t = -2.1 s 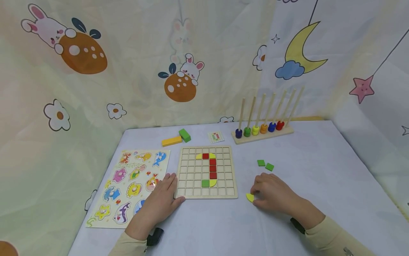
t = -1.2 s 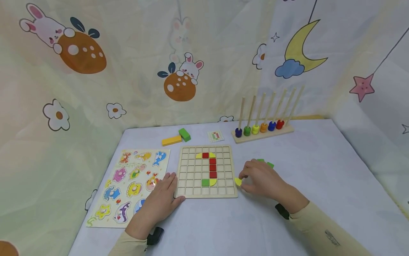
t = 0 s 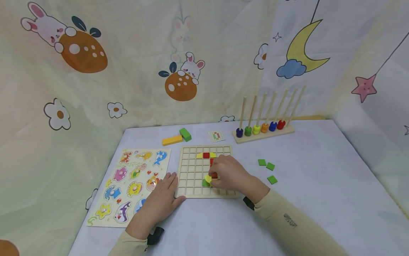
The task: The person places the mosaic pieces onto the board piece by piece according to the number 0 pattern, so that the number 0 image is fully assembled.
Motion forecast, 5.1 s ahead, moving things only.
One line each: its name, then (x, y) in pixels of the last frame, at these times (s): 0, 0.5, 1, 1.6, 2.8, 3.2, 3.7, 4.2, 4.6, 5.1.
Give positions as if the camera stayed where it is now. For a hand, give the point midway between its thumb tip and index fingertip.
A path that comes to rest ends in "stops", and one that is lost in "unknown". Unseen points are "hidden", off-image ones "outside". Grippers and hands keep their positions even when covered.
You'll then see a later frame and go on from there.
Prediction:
yellow quarter-circle mosaic piece: (208, 178) (199, 182) stops
right hand: (212, 182) (202, 185) (201, 188) (202, 186) (201, 186) (204, 181) (223, 173) (248, 164) (262, 163) (266, 163)

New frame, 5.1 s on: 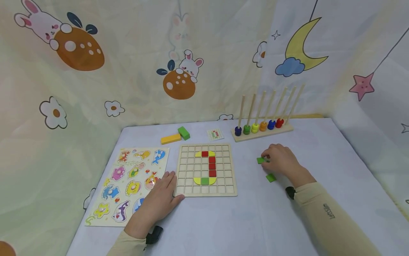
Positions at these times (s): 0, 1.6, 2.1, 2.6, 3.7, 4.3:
green square mosaic piece: (261, 161) (243, 161) (225, 161) (215, 163) (200, 161) (197, 160)
right hand: (265, 162) (248, 164) (229, 164) (219, 166) (203, 164) (202, 163)

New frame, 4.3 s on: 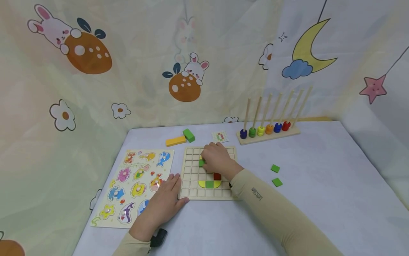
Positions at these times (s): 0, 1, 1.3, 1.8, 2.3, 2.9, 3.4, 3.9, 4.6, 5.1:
right hand: (207, 165) (206, 165) (206, 164) (206, 165) (213, 162) (233, 158) (255, 157) (274, 164) (281, 172) (280, 171)

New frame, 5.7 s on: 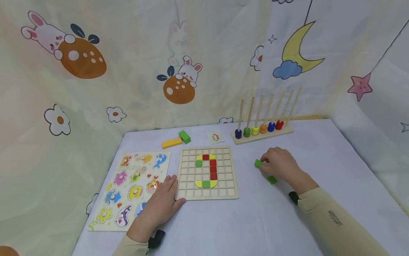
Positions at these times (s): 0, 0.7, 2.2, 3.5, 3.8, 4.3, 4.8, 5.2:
green square mosaic piece: (258, 164) (238, 162) (199, 169) stops
right hand: (264, 166) (243, 165) (203, 172) (207, 168) (221, 166) (246, 164) (264, 173) (271, 183)

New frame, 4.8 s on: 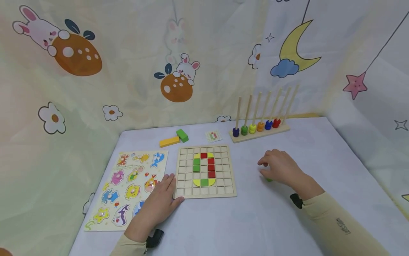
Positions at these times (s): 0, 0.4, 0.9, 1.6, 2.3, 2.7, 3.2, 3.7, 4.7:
green square mosaic piece: (269, 179) (269, 177) (270, 178) (267, 178) (257, 174) (243, 171) (227, 168) (210, 172) (196, 175)
right hand: (262, 171) (269, 180) (272, 182) (270, 181) (260, 177) (247, 174) (230, 171) (212, 175) (199, 178)

